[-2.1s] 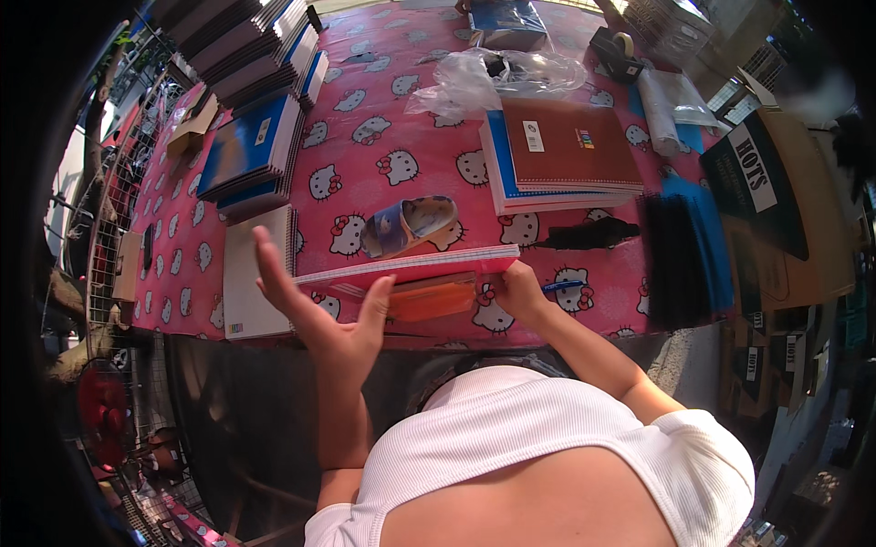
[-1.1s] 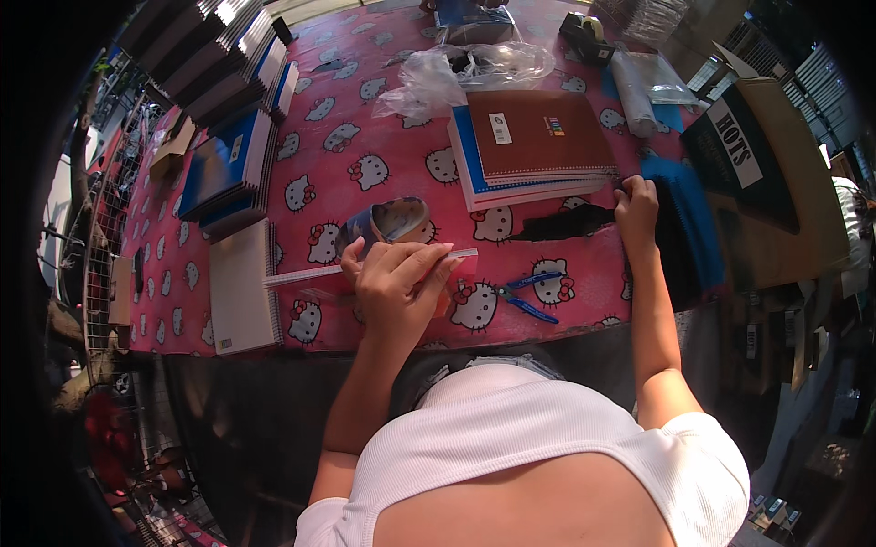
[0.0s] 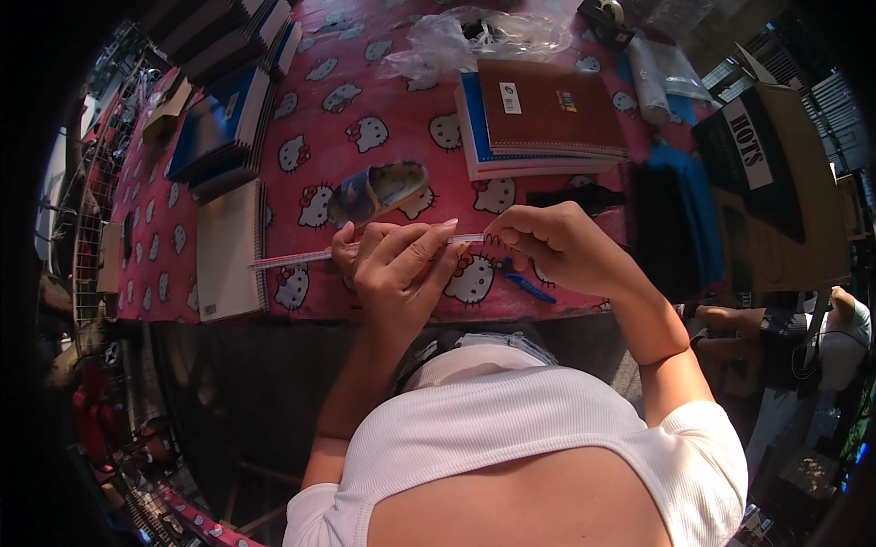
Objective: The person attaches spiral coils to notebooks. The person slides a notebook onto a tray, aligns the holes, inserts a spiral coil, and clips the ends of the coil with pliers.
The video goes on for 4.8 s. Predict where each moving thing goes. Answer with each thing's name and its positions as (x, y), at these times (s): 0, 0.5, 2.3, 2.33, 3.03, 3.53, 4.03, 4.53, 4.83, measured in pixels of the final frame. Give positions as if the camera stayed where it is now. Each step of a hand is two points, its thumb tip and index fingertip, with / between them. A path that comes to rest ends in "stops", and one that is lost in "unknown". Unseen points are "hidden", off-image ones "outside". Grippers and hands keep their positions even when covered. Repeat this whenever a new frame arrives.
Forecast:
pink notebook: (372, 252) (373, 239) (385, 231) (383, 231) (390, 231) (392, 240) (393, 236) (402, 226) (398, 219)
blue slipper: (378, 191) (378, 191) (509, 165) (478, 168) (448, 177) (452, 150) (434, 130) (372, 167) (339, 184)
black spiral coil: (561, 243) (571, 230) (536, 204) (533, 200) (529, 196) (514, 207) (493, 194) (461, 194) (444, 190)
left hand: (459, 251)/(451, 227) (442, 241)/(438, 221) (442, 233)/(413, 214) (443, 232)/(413, 211) (402, 235)/(384, 219) (359, 253)/(332, 229) (350, 247)/(323, 230) (319, 240)/(281, 224) (294, 238)/(269, 224)
right hand: (517, 247)/(493, 229) (487, 237)/(487, 211) (497, 186)/(473, 150) (494, 187)/(467, 150) (476, 193)/(451, 165) (451, 199)/(420, 166) (419, 204)/(383, 170) (383, 206)/(348, 179) (374, 199)/(343, 183)

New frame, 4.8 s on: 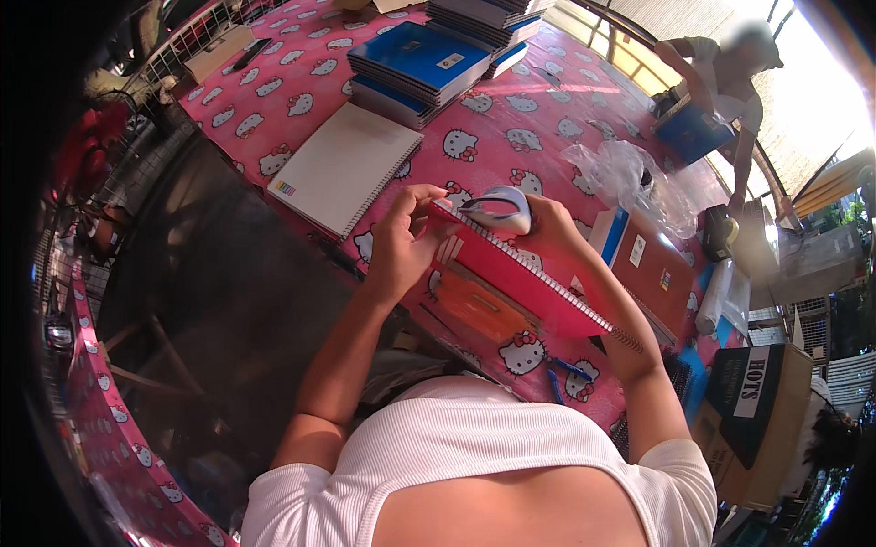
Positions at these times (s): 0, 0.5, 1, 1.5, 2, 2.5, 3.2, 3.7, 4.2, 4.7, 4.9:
pink notebook: (512, 273) (512, 281) (553, 293) (586, 301) (502, 216) (363, 163) stops
brown notebook: (653, 271) (653, 271) (653, 271) (653, 271) (653, 271) (653, 271) (653, 271) (656, 277) (655, 277) (662, 281) (625, 273)
blue slipper: (495, 212) (511, 236) stops
blue-handled pliers: (561, 373) (561, 373) (563, 372) (610, 335) (584, 360) (577, 376) stops
black spiral coil: (541, 276) (523, 275) (571, 270) (599, 288) (519, 160) (404, 188) stops
left hand: (454, 223)/(445, 193) (443, 220)/(449, 199) (548, 243)/(540, 230) (587, 279)/(598, 272) (397, 141)/(377, 142) (276, 166)/(268, 172) outside/(637, 444) outside outside (602, 498)/(712, 396) (593, 287)/(609, 249)
right hand: (515, 247)/(501, 214) (540, 285)/(556, 244) (545, 383)/(572, 354) (587, 352)/(628, 317) (566, 363)/(588, 342) (595, 354)/(607, 340) (609, 288)/(610, 267) (610, 284)/(609, 266) (610, 281)/(609, 262) (626, 284)/(623, 264) (623, 301)/(622, 274)

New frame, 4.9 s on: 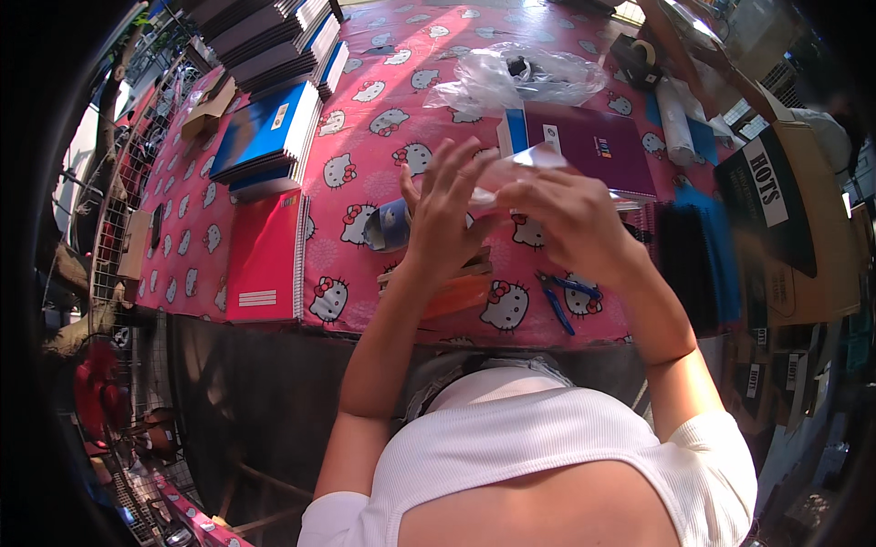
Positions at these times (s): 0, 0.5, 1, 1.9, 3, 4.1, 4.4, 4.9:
brown notebook: (513, 178) (462, 219) (445, 257) (453, 258) (432, 261) (419, 290) (432, 272) (432, 265)
blue slipper: (397, 223) (397, 223) (397, 223) (397, 223) (397, 223) (416, 205) (558, 224) (587, 204)
black spiral coil: hidden hidden hidden (607, 281) (612, 280) (571, 305) (592, 279) (586, 270)
left hand: (499, 212)/(484, 167) (378, 258)/(355, 230) (368, 258)/(296, 221) (509, 269)/(505, 257) (500, 277)/(493, 258) (502, 301)/(473, 276) (509, 278)/(479, 265) (465, 273)/(449, 254)
right hand: (540, 203)/(510, 182) (532, 241)/(530, 212) (505, 274)/(497, 265) (561, 280)/(556, 259) (537, 276)/(539, 254) (454, 222)/(450, 195) (558, 264)/(541, 225) (549, 258)/(525, 212)

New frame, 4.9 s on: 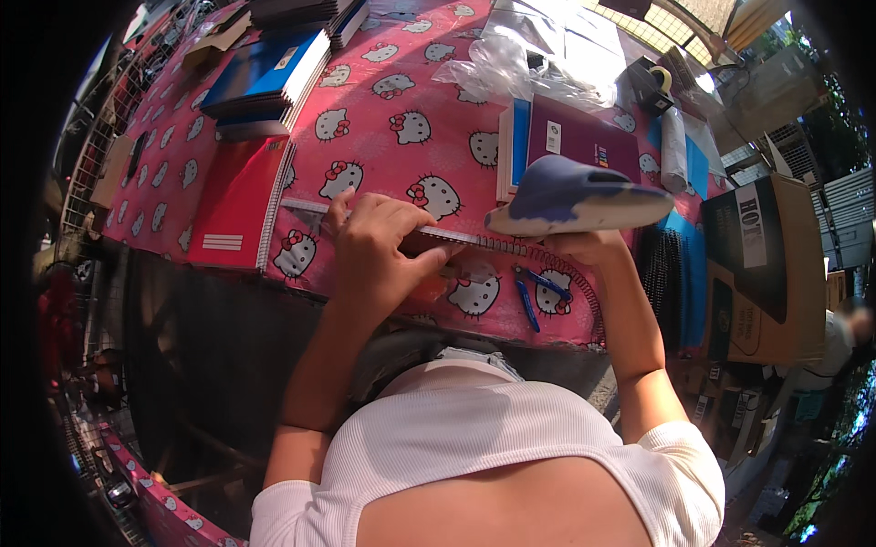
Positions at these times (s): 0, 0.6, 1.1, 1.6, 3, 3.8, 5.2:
brown notebook: (411, 232) (410, 237) (411, 246) (403, 247) (396, 228) (416, 214) (411, 238)
blue slipper: (579, 200) (471, 198) (496, 158) (487, 147) (387, 146) (411, 185) (411, 185)
black spiral coil: (564, 265) (550, 253) (495, 232) (479, 226) (452, 212) (459, 183) (449, 224)
left hand: (440, 249)/(428, 226) (417, 240)/(390, 214) (396, 229)/(367, 205) (378, 222)/(343, 199) (314, 200)/(312, 174) (346, 198)/(348, 193) (332, 206)/(331, 191)
right hand: (528, 247)/(512, 197) (498, 223)/(479, 184) (477, 210)/(453, 162) (450, 211)/(425, 167) (399, 176)/(385, 146) (335, 274)/(376, 181) (543, 285)/(574, 271)

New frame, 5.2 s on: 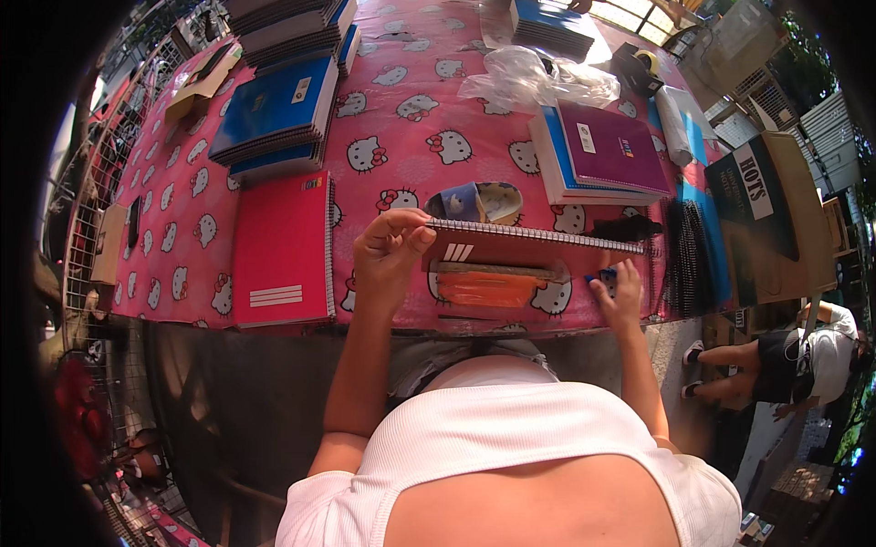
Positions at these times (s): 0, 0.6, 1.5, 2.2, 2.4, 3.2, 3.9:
brown notebook: (527, 253) (521, 243) (548, 236) (289, 248) stops
blue-handled pliers: (605, 279) (611, 292) (551, 286) (601, 281) stops
black spiral coil: (541, 235) (523, 218) (546, 210) (330, 238) stops
left hand: (430, 234)/(424, 219) (428, 211)/(424, 197) (481, 218)/(476, 199) (312, 182)/(308, 166) (320, 196)/(321, 174) (459, 207)/(457, 185) (582, 196)/(572, 186)
right hand: (603, 274)/(624, 256) (593, 306)/(610, 262) (556, 308)/(547, 260) (604, 266)/(616, 252) (620, 263)/(629, 251) (585, 195)/(568, 177) (592, 196)/(581, 184)

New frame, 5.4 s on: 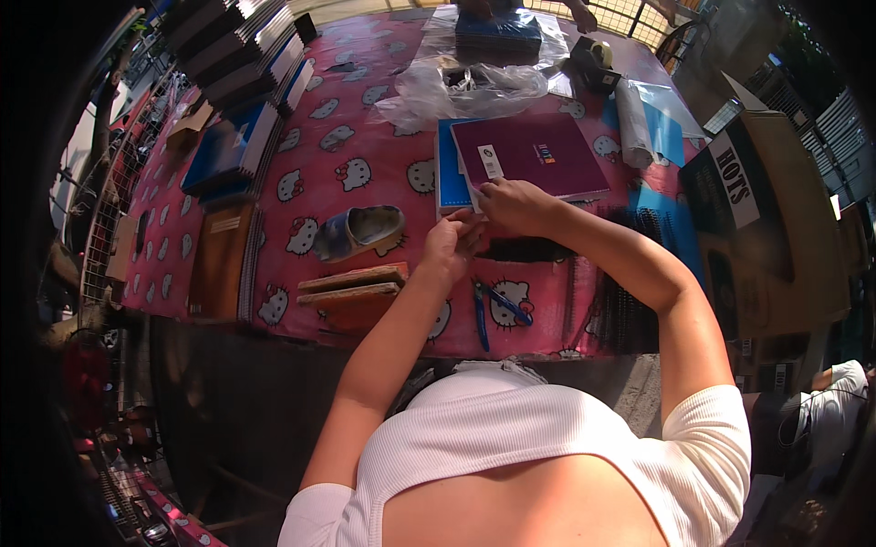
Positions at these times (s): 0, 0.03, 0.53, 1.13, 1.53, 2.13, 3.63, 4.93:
purple notebook: (530, 157) (530, 158) (530, 159) (531, 172) (531, 169) (572, 75) (514, 158) (514, 158)
orange notebook: hidden hidden hidden hidden hidden (502, 165) (331, 164) (331, 283)
left hand: (472, 221)/(471, 208) (472, 222)/(471, 209) (472, 215)/(479, 205) (490, 216)/(500, 208) (492, 218)/(499, 209) (462, 164)/(469, 159) (285, 174)/(275, 161) (372, 294)/(359, 235)
right hand: (491, 216)/(491, 204) (491, 215)/(491, 204) (495, 208)/(492, 197) (519, 239)/(516, 222) (520, 227)/(513, 213) (620, 38)/(623, 10) (383, 160)/(386, 142) (439, 308)/(444, 297)

